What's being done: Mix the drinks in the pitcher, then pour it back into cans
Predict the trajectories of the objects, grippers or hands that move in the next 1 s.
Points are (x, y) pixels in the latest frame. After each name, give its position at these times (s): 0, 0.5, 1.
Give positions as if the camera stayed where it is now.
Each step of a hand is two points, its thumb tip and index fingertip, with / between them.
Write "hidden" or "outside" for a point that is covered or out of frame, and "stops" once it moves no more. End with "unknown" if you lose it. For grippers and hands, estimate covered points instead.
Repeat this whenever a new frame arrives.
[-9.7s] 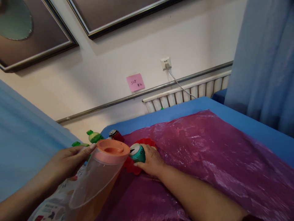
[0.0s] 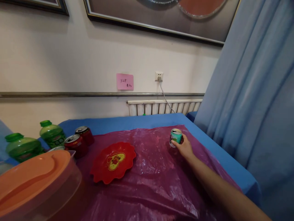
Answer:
teal green drink can: (175, 138) (147, 164) (145, 156)
right hand: (172, 140)/(177, 134) (145, 176)/(147, 153) (169, 142)/(168, 137)

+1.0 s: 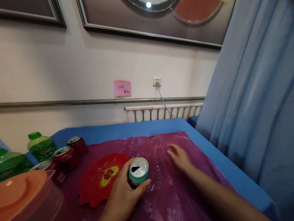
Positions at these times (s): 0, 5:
teal green drink can: (139, 173) (171, 149)
red cola can: (50, 173) outside
left hand: (148, 177)/(138, 161) outside
right hand: (168, 153)/(167, 146) outside/(107, 210)

